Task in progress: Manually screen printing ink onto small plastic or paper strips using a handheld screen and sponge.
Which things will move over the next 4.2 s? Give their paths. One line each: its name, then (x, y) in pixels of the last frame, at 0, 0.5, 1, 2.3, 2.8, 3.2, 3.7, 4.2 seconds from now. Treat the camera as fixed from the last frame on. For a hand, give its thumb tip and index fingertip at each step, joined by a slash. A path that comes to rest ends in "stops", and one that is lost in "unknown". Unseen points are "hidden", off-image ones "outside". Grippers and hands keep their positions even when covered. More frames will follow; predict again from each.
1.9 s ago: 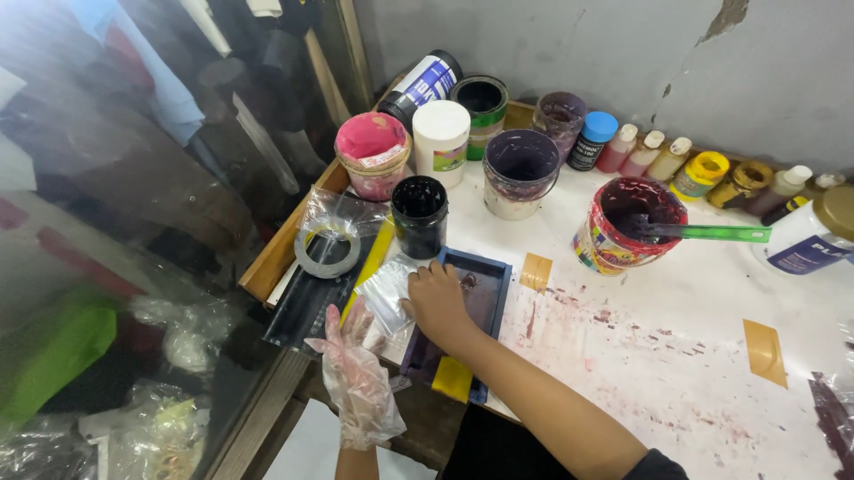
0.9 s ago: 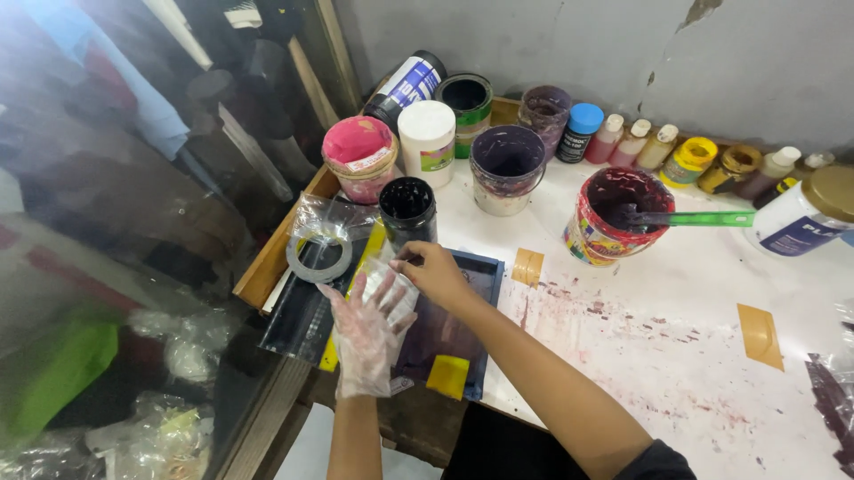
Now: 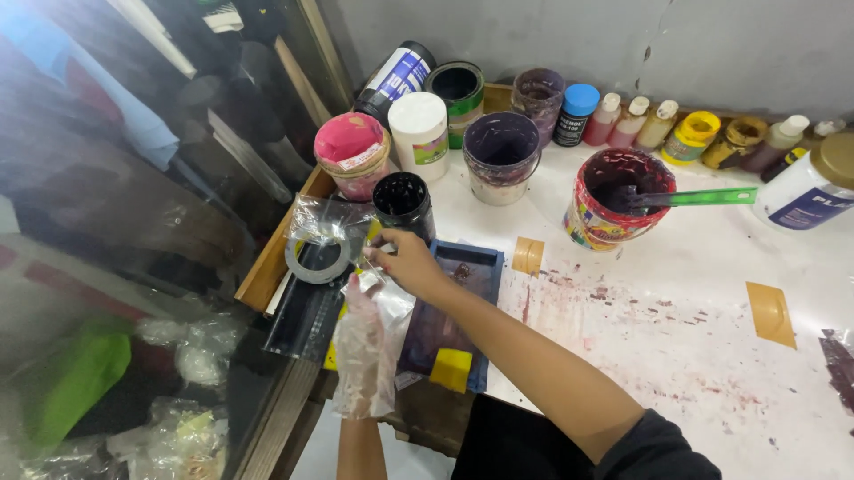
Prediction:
clear plastic sheet: (380, 283) (376, 253) (533, 223) (819, 363) outside (715, 299) (676, 315) (652, 312)
left hand: (362, 285)/(374, 286) (397, 306)/(377, 279) (344, 297)/(371, 251) (699, 352)/(690, 307) outside/(850, 235) (614, 227)/(640, 223) (564, 289)/(551, 283) (543, 308)/(512, 321)
right hand: (367, 253)/(369, 246) (387, 186)/(386, 188) (601, 147)/(590, 149) (810, 362)/(771, 349) (816, 433)/(728, 332) (734, 383)/(722, 374) (725, 335)/(727, 347) (717, 333)/(717, 315)

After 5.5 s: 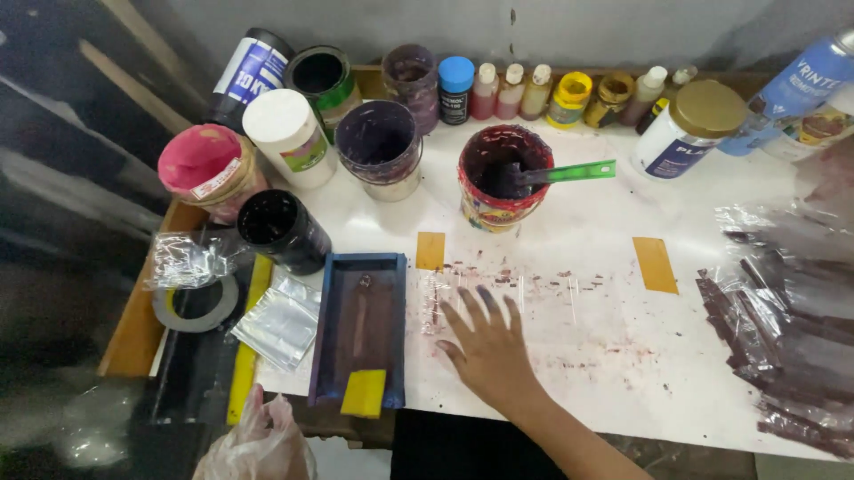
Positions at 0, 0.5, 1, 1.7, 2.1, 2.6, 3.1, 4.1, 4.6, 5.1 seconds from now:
blue screen printing frame: (360, 331) (360, 331) (360, 331) (364, 328) (423, 315) (446, 299) (447, 304) (342, 336) (339, 346) (398, 323)
yellow sponge squeegee: (364, 393) (364, 393) (364, 393) (365, 397) (425, 382) (452, 360) (454, 365) (356, 414) (354, 427) (403, 396)
left hand: (309, 457)/(284, 409) (292, 400)/(271, 382) (400, 419)/(330, 417) (337, 409)/(327, 375) (390, 407)/(391, 335) (405, 357)/(414, 317) (410, 381)/(417, 324) (323, 407)/(304, 366) (299, 384)/(292, 410) (369, 423)/(364, 354)
right hand: (439, 343)/(442, 300) (579, 333)/(593, 303) (615, 344)/(627, 313) (630, 340)/(639, 313) (565, 353)/(575, 318) (472, 329)/(489, 287) (471, 332)/(491, 292) (453, 350)/(448, 316) (453, 351)/(453, 307) (616, 341)/(631, 308)

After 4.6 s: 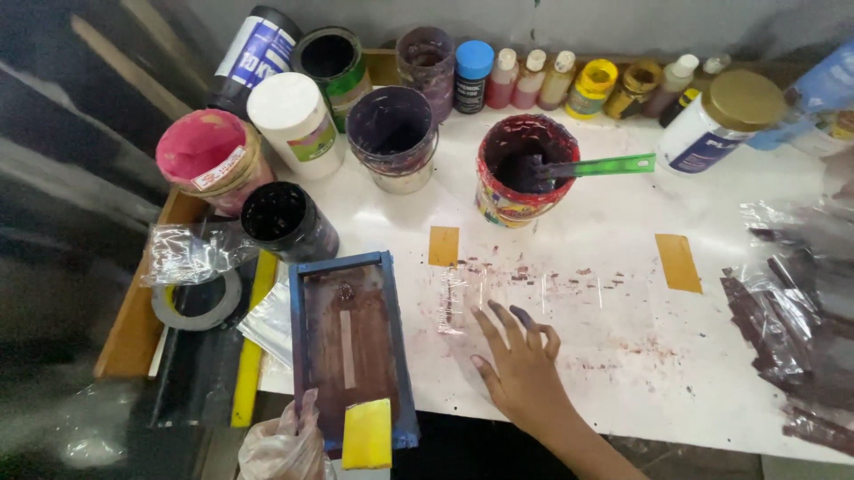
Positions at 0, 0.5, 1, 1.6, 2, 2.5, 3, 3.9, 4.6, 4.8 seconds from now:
clear plastic sheet: (542, 307) (560, 307) stops
blue screen printing frame: (351, 349) (416, 326) (471, 304) (459, 298) (461, 300) (460, 301) stops
yellow sponge squeegee: (367, 433) (420, 402) (473, 371) (466, 367) stops
left hand: (310, 390)/(302, 416) (386, 433)/(378, 359) (426, 361)/(432, 332) (424, 389)/(424, 338) (426, 392)/(424, 336) (426, 382)/(415, 355) (402, 307)/(431, 273) (436, 300)/(425, 271) (435, 293)/(429, 272) (432, 292)/(425, 276)
right hand: (475, 357)/(475, 311) (648, 348)/(663, 313) (502, 324)/(520, 282) (491, 322)/(507, 278) (493, 324)/(507, 278) (489, 326)/(506, 282) (488, 329)/(503, 276) (608, 344)/(608, 306) (522, 362)/(514, 323) (520, 363)/(513, 322)

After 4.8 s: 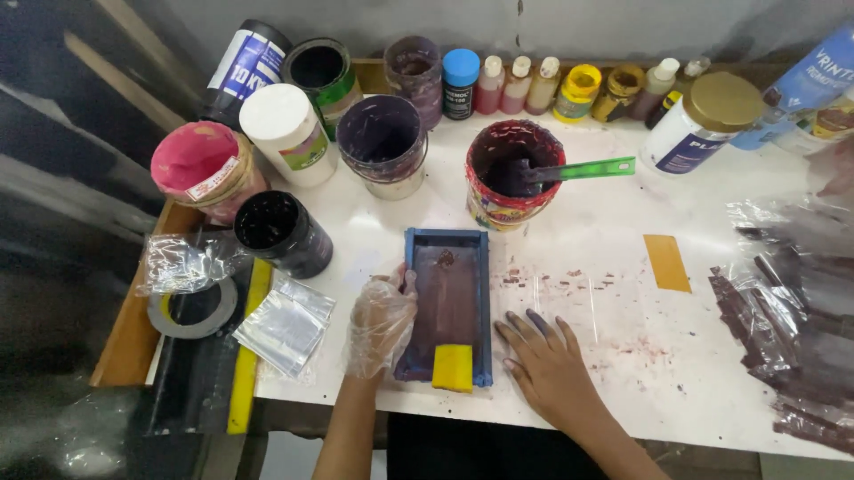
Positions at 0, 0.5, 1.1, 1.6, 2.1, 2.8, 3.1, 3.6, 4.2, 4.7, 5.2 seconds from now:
blue screen printing frame: (446, 307) (443, 303) (391, 327) (414, 325) (435, 317) (444, 308) stops
yellow sponge squeegee: (452, 367) (454, 365) (407, 396) (426, 393) (441, 383) (449, 369) stops
left hand: (415, 293)/(409, 278) (411, 293)/(406, 277) (351, 321)/(343, 302) (366, 318)/(366, 297) (406, 315)/(396, 290) (400, 296)/(402, 279) (416, 294)/(408, 277) (422, 290)/(414, 279) (398, 301)/(399, 282) (414, 302)/(409, 281) (415, 302)/(410, 280)
right hand: (503, 361)/(497, 322) (498, 361)/(495, 324) (450, 364)/(443, 325) (599, 345)/(604, 305) (635, 355)/(641, 321) (477, 344)/(491, 300) (476, 345)/(488, 304) (485, 336)/(492, 302) (504, 348)/(502, 313) (506, 350)/(501, 316) (448, 393)/(439, 365)

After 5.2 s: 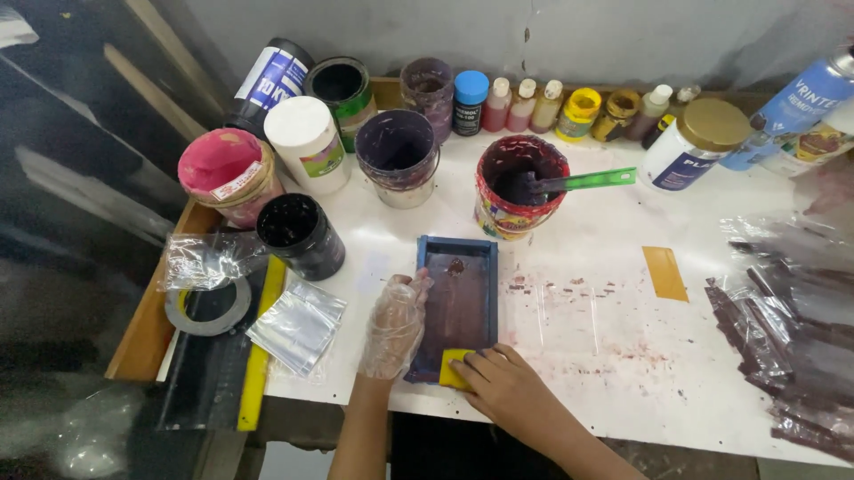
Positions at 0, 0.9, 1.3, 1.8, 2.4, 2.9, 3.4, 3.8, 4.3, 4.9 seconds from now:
yellow sponge squeegee: (455, 368) (466, 270) (455, 284) (460, 293) (460, 342) (462, 261) (460, 270) (453, 270) (451, 345) (450, 322)
left hand: (426, 305)/(422, 284) (408, 291)/(413, 280) (422, 294)/(428, 284) (419, 293)/(421, 278) (422, 297)/(430, 284) stops
right hand: (460, 392)/(451, 364) (479, 273)/(472, 261) (470, 291)/(462, 287) (472, 297)/(467, 290) (470, 358)/(464, 349) (465, 268)/(467, 262) (473, 269)/(465, 262) (460, 281)/(456, 273) (461, 357)/(456, 349) (457, 333)/(452, 320)

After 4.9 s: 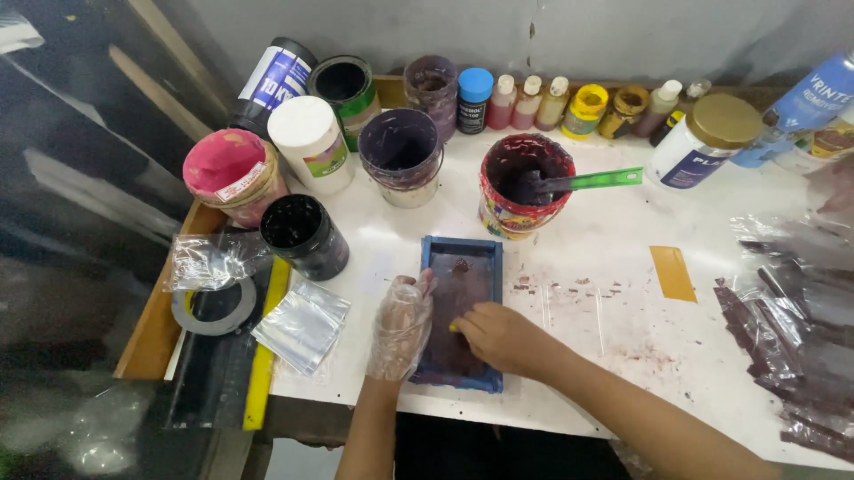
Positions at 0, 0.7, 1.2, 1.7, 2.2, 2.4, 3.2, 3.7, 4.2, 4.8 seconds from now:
yellow sponge squeegee: (455, 325) (456, 302) (458, 274) (454, 351) (455, 298) (455, 347) (454, 339) (459, 313) (457, 339) (446, 336)
right hand: (462, 336)/(456, 323) (464, 311)/(457, 299) (464, 285)/(460, 275) (467, 359)/(452, 350) (462, 306)/(454, 296) (461, 360)/(453, 350) (462, 353)/(453, 347) (472, 326)/(460, 318) (467, 345)/(463, 341) (457, 335)/(454, 333)

